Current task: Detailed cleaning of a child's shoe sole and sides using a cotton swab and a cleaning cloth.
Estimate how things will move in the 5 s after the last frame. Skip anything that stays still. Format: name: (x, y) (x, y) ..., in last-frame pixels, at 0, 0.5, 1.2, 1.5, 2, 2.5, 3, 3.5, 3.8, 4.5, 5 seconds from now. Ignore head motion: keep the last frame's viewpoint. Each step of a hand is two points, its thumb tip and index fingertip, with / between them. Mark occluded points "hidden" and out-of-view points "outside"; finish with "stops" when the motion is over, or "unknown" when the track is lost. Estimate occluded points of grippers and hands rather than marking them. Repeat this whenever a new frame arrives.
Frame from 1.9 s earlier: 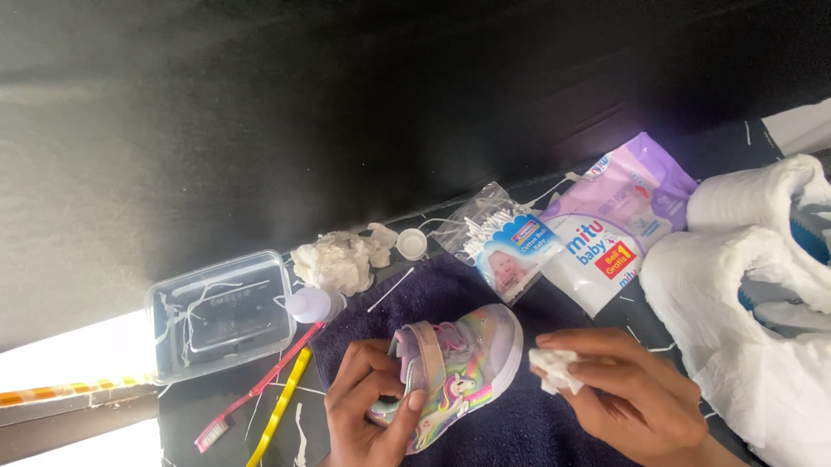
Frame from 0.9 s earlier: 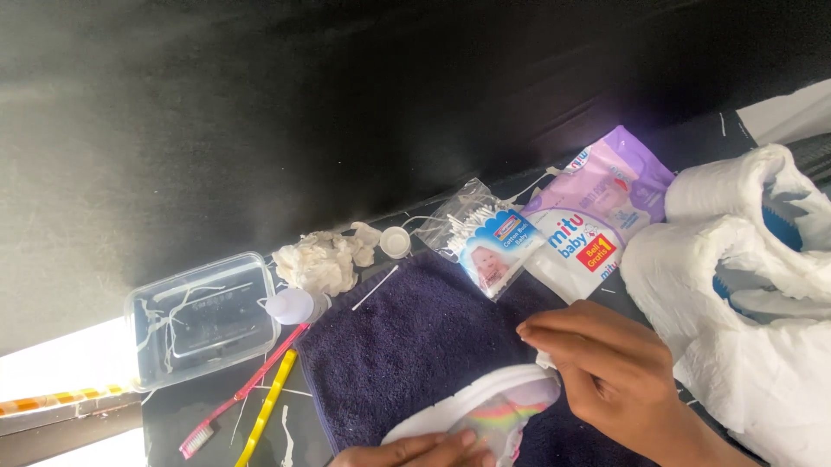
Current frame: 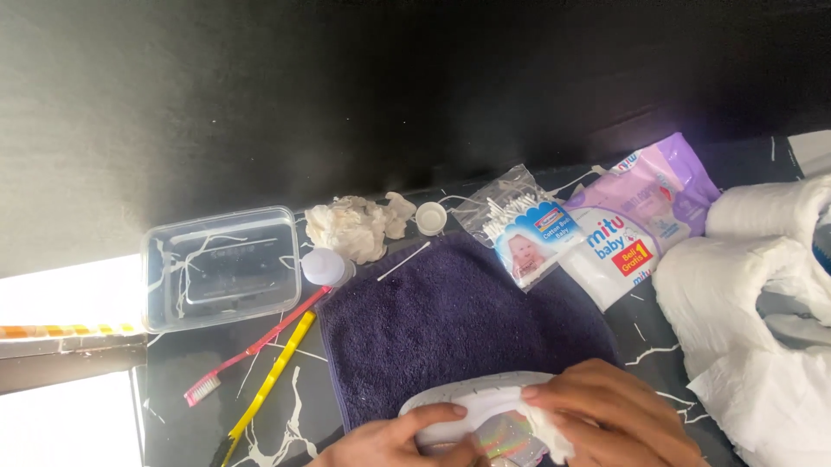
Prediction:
child's purple unicorn sneaker: (487, 415) (465, 413) (486, 385) (484, 375) (460, 358) (469, 362) (470, 360) (469, 357) (466, 355) (462, 345) (461, 335)
small crumpled white wipe: (551, 435) (568, 412) (590, 383) (593, 370) (597, 352) (562, 364) (626, 426) (629, 388) (614, 376) (608, 356) (569, 390)
left hand: (439, 442)/(473, 449) (447, 431)/(460, 427) (471, 431)/(500, 441) (472, 449)/(467, 404) (430, 380)/(408, 299) (441, 362)/(418, 347) (439, 357)/(426, 361) (439, 355)/(426, 357) (439, 358)/(425, 356) (429, 357)/(420, 351) (415, 346)/(418, 343)
right hand: (557, 447)/(540, 405) (499, 455)/(489, 434) (586, 392)/(570, 346) (609, 375)/(588, 345) (603, 359)/(604, 334) (565, 372)/(571, 371) (602, 401)/(566, 368) (639, 373)/(606, 350) (620, 374)/(587, 354) (601, 348)/(567, 346) (572, 371)/(541, 360)

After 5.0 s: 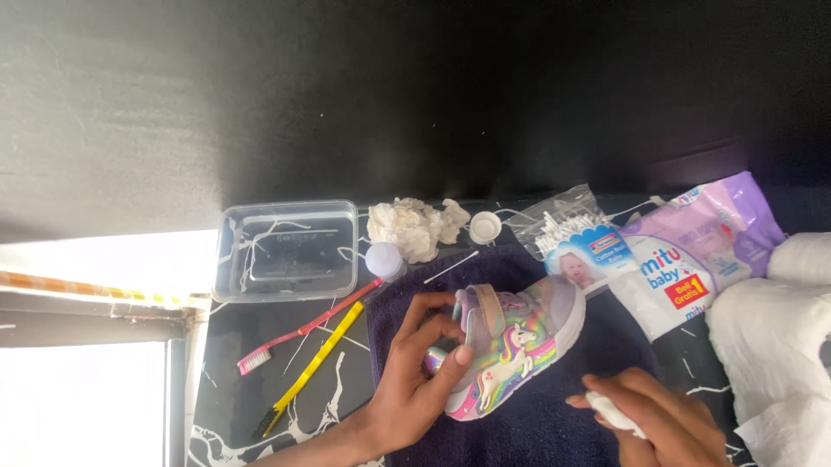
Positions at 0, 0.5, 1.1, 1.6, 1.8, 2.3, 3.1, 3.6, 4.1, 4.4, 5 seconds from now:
child's purple unicorn sneaker: (509, 344) (517, 359) (510, 352) (505, 350) (527, 365) (532, 362) (528, 358) (524, 356) stops
small crumpled white wipe: (613, 414) (616, 417) (621, 421) (623, 409) (634, 427) (569, 418) (549, 396) (546, 385) (604, 421) (607, 419) (596, 413)
left hand: (464, 347)/(464, 346) (478, 366)/(472, 362) (471, 371)/(459, 366) (474, 403)/(454, 373) (521, 460)/(485, 381) outside/(492, 387) outside/(488, 380) (521, 461)/(485, 379) (508, 443)/(480, 373) stops
right hand: (616, 396)/(585, 380) (631, 413)/(610, 427) (616, 397)/(577, 382) (611, 393)/(594, 403) (623, 402)/(601, 383) (595, 433)/(557, 390) (565, 400)/(561, 415) (568, 411)/(555, 405) (585, 407)/(600, 405) (589, 406)/(602, 404) (584, 403)/(589, 402)

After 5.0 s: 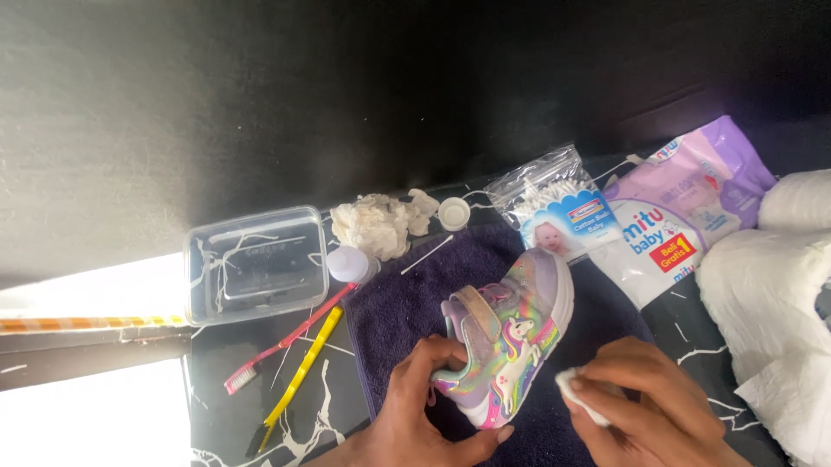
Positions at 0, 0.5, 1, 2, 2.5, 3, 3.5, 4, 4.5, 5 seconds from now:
small crumpled white wipe: (580, 394) (597, 369) (600, 355) (562, 340) (582, 332) (556, 347) (562, 339) (563, 343) (587, 379) (630, 334)
left hand: (503, 430)/(463, 360) (502, 428)/(462, 362) (502, 424)/(464, 361) (513, 433)/(479, 372) (516, 436)/(486, 376) (513, 435)/(480, 374) (513, 435)/(482, 374) (509, 436)/(484, 373) (505, 433)/(478, 367) (507, 434)/(477, 366)
right hand: (568, 385)/(572, 384) (589, 358)/(584, 373) (576, 367)/(580, 362) (568, 341)/(574, 348) (570, 322)/(577, 331) (560, 347)/(568, 358) (564, 384)/(563, 368) (572, 372)/(561, 357) (593, 365)/(578, 371) (622, 336)/(637, 329)

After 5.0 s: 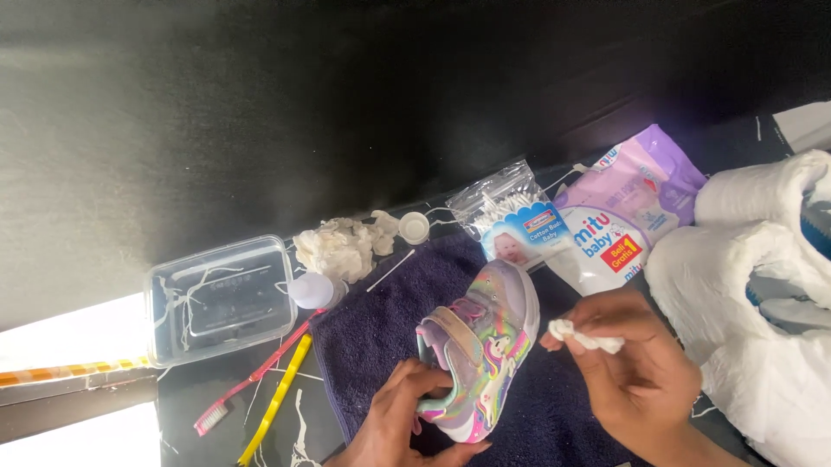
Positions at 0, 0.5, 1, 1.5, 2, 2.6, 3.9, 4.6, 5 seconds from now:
small crumpled white wipe: (582, 337) (615, 323) (568, 323) (528, 337) (523, 339) (534, 346) (524, 340) (529, 349) (535, 336)
right hand: (576, 340)/(587, 332) (597, 326)/(605, 319) (570, 327)/(574, 315) (531, 346)/(538, 349) (524, 350)/(535, 361) (523, 358)/(526, 358) (533, 363)/(529, 356) (519, 389)/(514, 373) (527, 387)/(523, 363)

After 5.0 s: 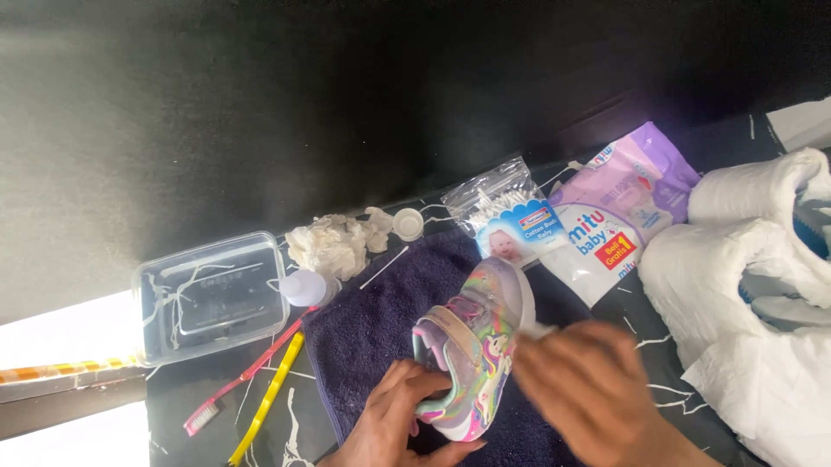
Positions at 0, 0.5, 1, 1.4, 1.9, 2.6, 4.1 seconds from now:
small crumpled white wipe: (532, 333) (610, 368) (545, 349) (545, 341) (537, 340) (533, 354) (528, 347)
left hand: (479, 445)/(447, 384) (478, 447)/(446, 384) (477, 446)/(447, 383) (476, 445)/(446, 382) (477, 445)/(448, 381) (476, 445)/(447, 384) (484, 423)/(466, 390)
right hand: (524, 384)/(520, 360) (577, 333)/(591, 342) (541, 344)/(536, 341) (536, 345)/(560, 360) (538, 338)/(552, 341) (526, 375)/(512, 350) (510, 344)/(514, 335)

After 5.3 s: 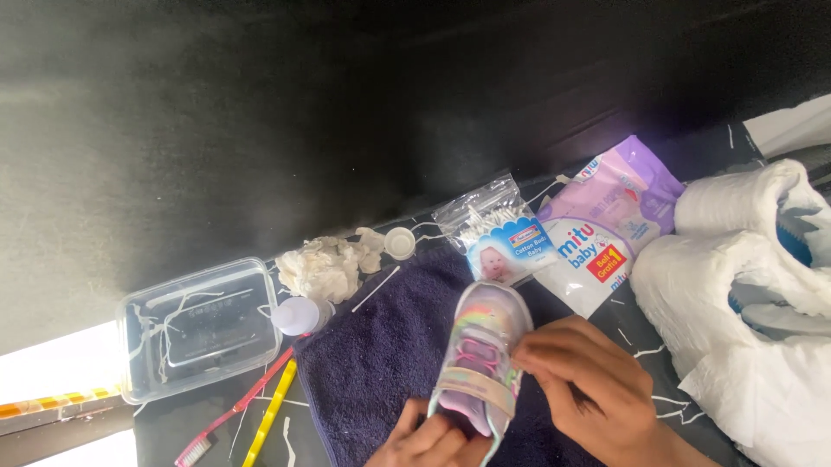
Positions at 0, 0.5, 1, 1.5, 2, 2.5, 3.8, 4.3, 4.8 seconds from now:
child's purple unicorn sneaker: (482, 363) (490, 363) (497, 363) (459, 349) (462, 349) (462, 351) (461, 353) (463, 353) (455, 352)
small crumpled white wipe: hidden hidden (616, 380) (529, 354) (492, 402) (469, 397) (468, 410) (471, 406) (494, 399)
right hand: (523, 357)/(525, 356) (544, 397)/(540, 392) (639, 385)/(663, 394) (536, 369)/(539, 366) (515, 411)/(507, 403) (498, 414)/(488, 413) (493, 424)/(478, 413) (486, 414)/(475, 406) (505, 410)/(502, 403)

